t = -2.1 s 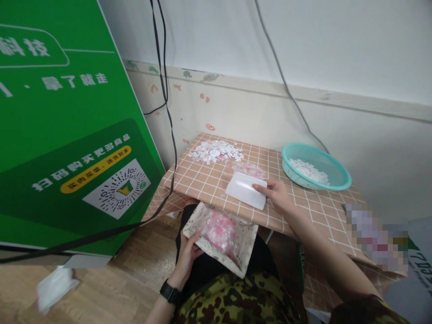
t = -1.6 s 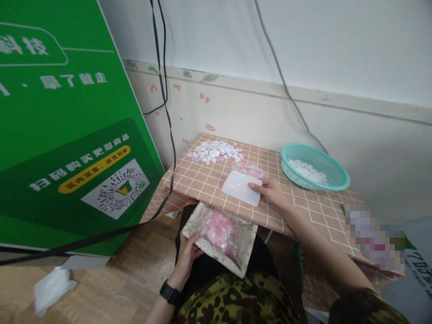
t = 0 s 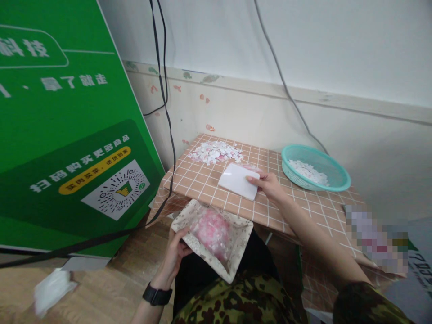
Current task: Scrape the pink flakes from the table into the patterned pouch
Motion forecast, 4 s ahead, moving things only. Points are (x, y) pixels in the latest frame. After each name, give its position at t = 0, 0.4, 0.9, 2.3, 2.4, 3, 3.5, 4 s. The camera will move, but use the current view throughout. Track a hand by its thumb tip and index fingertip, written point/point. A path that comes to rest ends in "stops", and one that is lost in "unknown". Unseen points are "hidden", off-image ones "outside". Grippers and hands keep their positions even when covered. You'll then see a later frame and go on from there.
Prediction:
white plastic scraper: (239, 181) (239, 172) (238, 174) (239, 186) (257, 174) (264, 176) (260, 178) (255, 180)
left hand: (188, 227)/(184, 221) (188, 228)/(185, 222) (188, 228)/(184, 221) (183, 229)/(183, 223) (185, 230)/(185, 225) (196, 233)/(195, 227) stops
right hand: (248, 179)/(248, 182) (245, 170)/(246, 174) (244, 171)/(246, 176) (250, 184)/(251, 189) (267, 171)/(266, 177) (272, 171)/(274, 178) (268, 175)/(267, 181) (264, 178)/(264, 184)

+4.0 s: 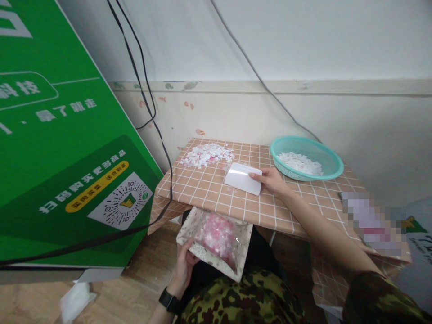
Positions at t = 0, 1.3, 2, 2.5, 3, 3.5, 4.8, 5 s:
white plastic scraper: (243, 178) (268, 171) (253, 177) (259, 178) (255, 188) (248, 184) (248, 176) (257, 168)
right hand: (250, 175)/(252, 181) (274, 163)/(284, 173) (260, 175)/(265, 180) (265, 175)/(270, 180) (262, 186)/(264, 192) (253, 182)/(257, 188) (254, 173)/(256, 176) (263, 165)/(264, 168)

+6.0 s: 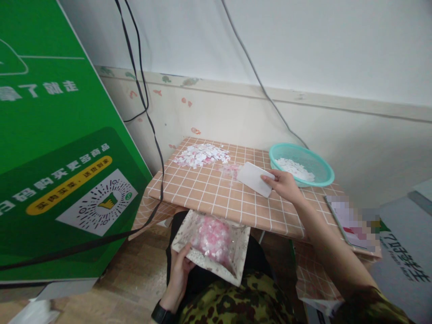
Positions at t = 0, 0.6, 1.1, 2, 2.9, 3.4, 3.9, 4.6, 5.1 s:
white plastic scraper: (256, 179) (249, 184) (245, 186) (245, 183) (236, 180) (225, 188) (231, 168) (227, 163) (231, 165)
right hand: (262, 176)/(260, 177) (256, 182)/(254, 183) (252, 184)/(251, 185) (251, 179)/(250, 180) (244, 176)/(242, 177) (232, 185)/(235, 190) (238, 165)/(237, 168) (233, 160)/(233, 163) (237, 162)/(237, 164)

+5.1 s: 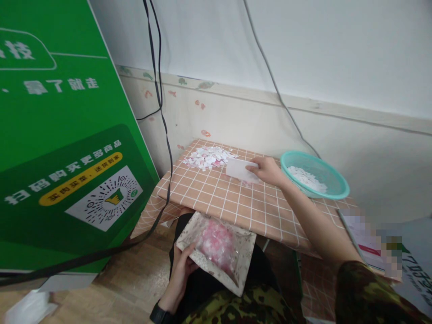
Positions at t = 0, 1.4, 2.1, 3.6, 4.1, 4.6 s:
white plastic scraper: (242, 170) (238, 178) (241, 171) (230, 175) (228, 173) (228, 171)
right hand: (249, 168)/(249, 170) (245, 176)/(243, 177) (247, 170)/(246, 173) (238, 175)/(236, 175) stops

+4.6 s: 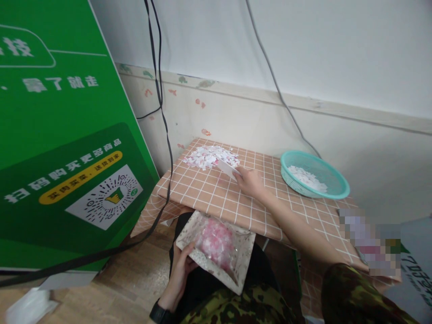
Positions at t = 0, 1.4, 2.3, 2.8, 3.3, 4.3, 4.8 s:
white plastic scraper: (228, 170) (258, 193) (233, 204) (277, 188) (272, 188) (263, 183) (270, 183)
right hand: (236, 173)/(234, 172) (266, 196)/(261, 192) (246, 207)/(241, 207) (288, 189)/(285, 188) (285, 191)/(281, 188) (273, 185)/(269, 184) (281, 186)/(277, 186)

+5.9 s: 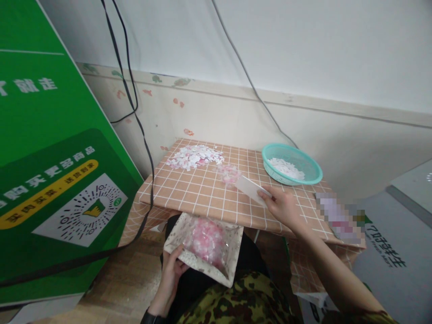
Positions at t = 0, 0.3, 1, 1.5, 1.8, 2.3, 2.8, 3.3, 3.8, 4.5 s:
white plastic scraper: (252, 190) (246, 187) (238, 187) (248, 183) (242, 185) (243, 188) (240, 194) (236, 197) (249, 188) (236, 185)
right hand: (261, 192)/(257, 190) (256, 188)/(253, 187) (246, 185)/(241, 186) (256, 183)/(255, 186) (252, 184)/(251, 188) (252, 188)/(250, 191) (250, 193)/(246, 196) (244, 192)/(242, 194) (258, 186)/(255, 185) (242, 180)/(241, 181)

